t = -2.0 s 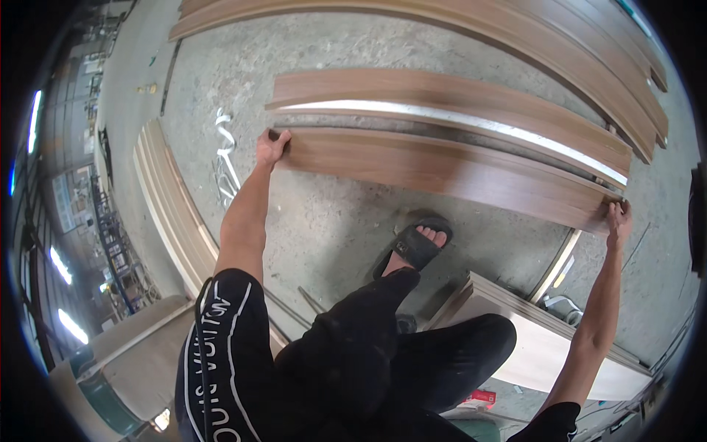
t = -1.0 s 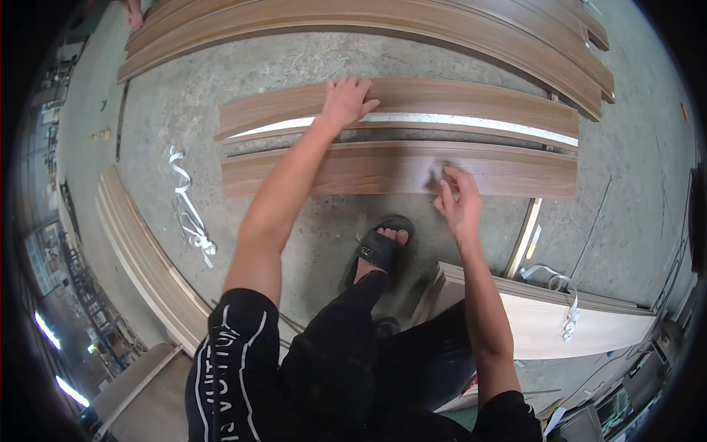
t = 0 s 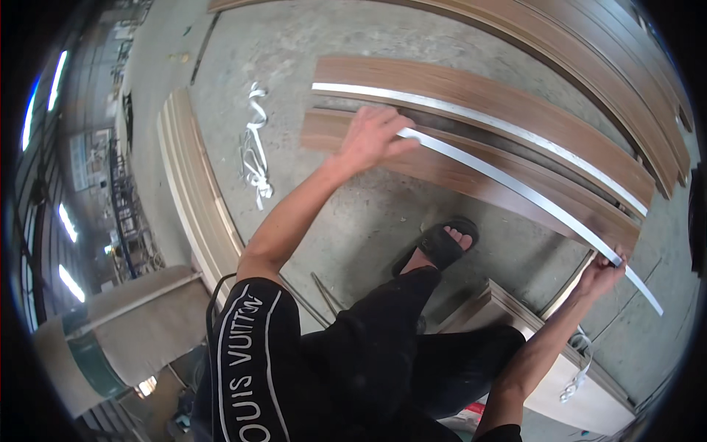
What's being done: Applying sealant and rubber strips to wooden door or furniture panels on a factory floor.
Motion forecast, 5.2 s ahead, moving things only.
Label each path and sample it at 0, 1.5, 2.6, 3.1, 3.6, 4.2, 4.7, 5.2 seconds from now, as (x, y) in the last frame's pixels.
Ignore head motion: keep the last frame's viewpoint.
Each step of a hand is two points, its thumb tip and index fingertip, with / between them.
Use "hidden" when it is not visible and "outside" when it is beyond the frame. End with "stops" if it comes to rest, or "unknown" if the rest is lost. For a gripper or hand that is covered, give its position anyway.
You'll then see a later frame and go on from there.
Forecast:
thin brown trim strip: (508, 180) (475, 179) (479, 173) (483, 173) (519, 212) (523, 197) (476, 112) (460, 114)
white backing tape: (514, 183) (488, 185) (492, 178) (509, 185) (556, 230) (588, 226) (577, 158) (560, 149)
left hand: (413, 144)/(410, 128) (347, 135)/(350, 140) (355, 133)/(346, 134) (402, 133)/(398, 124) (535, 223)/(545, 213) (537, 223)/(545, 193) (322, 102)/(312, 104) (305, 93)/(302, 90)
right hand: (622, 254)/(619, 246) (617, 237)/(609, 228) (608, 232)/(602, 223) (584, 214)/(578, 204) (511, 221)/(517, 206) (567, 220)/(565, 216) (564, 156)/(556, 146) (530, 135)/(522, 130)

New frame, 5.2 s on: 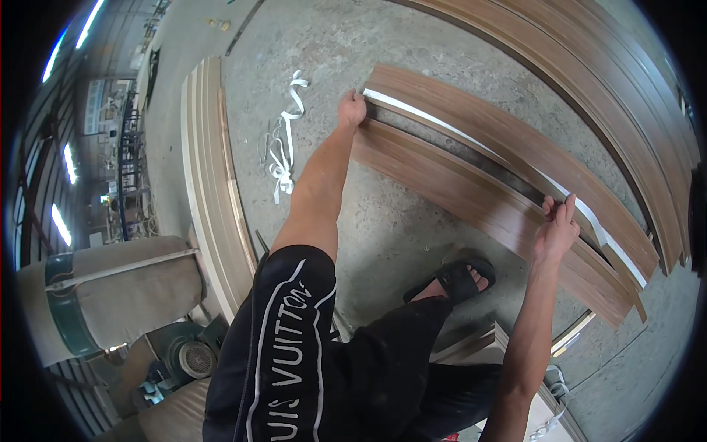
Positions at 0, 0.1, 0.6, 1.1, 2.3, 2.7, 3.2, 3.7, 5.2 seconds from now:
thin brown trim strip: (508, 160) (506, 160) (504, 158) (508, 163) (539, 171) (529, 173) (528, 185) (527, 179) (557, 193)
white backing tape: (591, 219) (589, 217) (589, 216) (588, 218) (604, 233) (604, 241) (619, 268) (591, 330) (611, 392)
left hand: (355, 93)/(352, 89) (358, 93)/(355, 89) (363, 94)/(362, 93) (368, 90)/(364, 92) (365, 87)/(358, 89) (365, 87)/(357, 89) (371, 83)/(363, 85) (368, 81)/(357, 82) (502, 157)/(511, 137)
right hand: (568, 199)/(562, 192) (569, 199)/(561, 193) (571, 199)/(562, 199) (571, 197)/(562, 199) (562, 199)/(581, 171) (553, 207)/(567, 197) (652, 361)/(658, 359) (583, 436)/(588, 439) unknown

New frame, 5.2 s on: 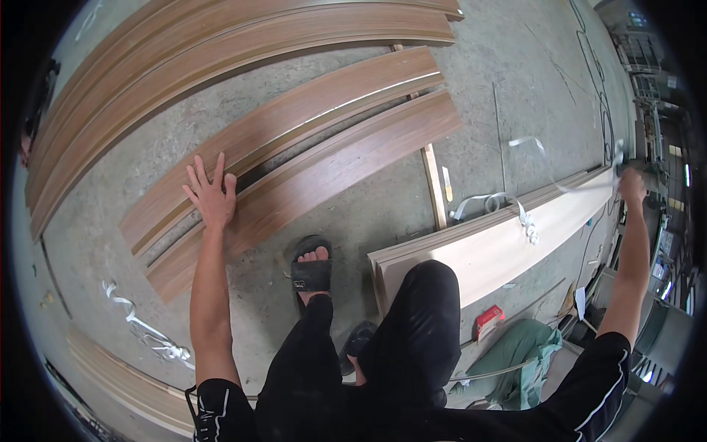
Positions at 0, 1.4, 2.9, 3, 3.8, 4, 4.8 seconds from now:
thin brown trim strip: (289, 136) (301, 132) (256, 154) (251, 158) (278, 140) (276, 140) (291, 134)
white backing tape: (536, 146) (492, 157) stops
left hand: (227, 176)/(218, 157) (228, 174)/(221, 155) (212, 184)/(191, 169) (207, 193)/(186, 180) (241, 188)/(223, 171) (240, 196)/(216, 180) unknown
right hand: (619, 182)/(623, 175) (395, 105)/(410, 85) (320, 148)/(311, 124) (319, 148)/(310, 124) (296, 153)/(298, 143) (301, 152)/(302, 148) (426, 78)/(436, 77)

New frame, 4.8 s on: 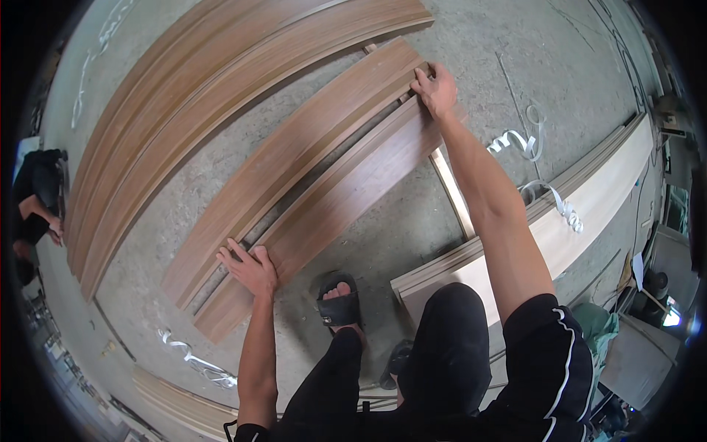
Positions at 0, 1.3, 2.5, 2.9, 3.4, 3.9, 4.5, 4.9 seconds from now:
thin brown trim strip: (296, 169) (291, 178) (286, 187) stops
right hand: (416, 72)/(429, 66) (415, 73)/(429, 67) (406, 83)/(414, 71) (376, 123)/(370, 105) (307, 200)/(288, 179) (330, 174)/(317, 150) (383, 122)/(377, 94) (415, 91)/(414, 69)

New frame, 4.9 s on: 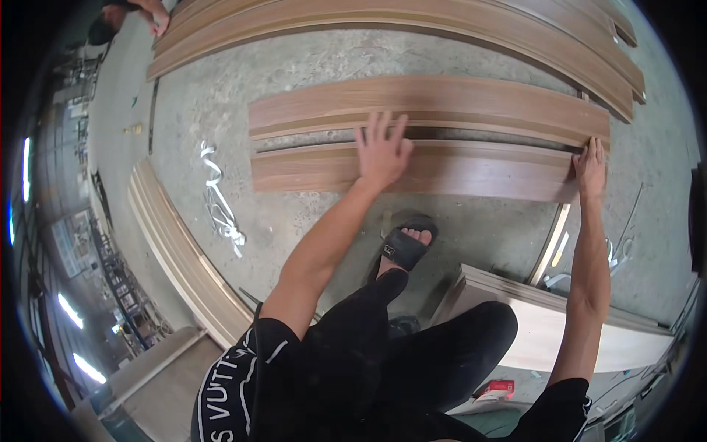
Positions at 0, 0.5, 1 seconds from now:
left hand: (409, 147)/(402, 120) (285, 133)/(266, 128) (289, 129)/(254, 133)

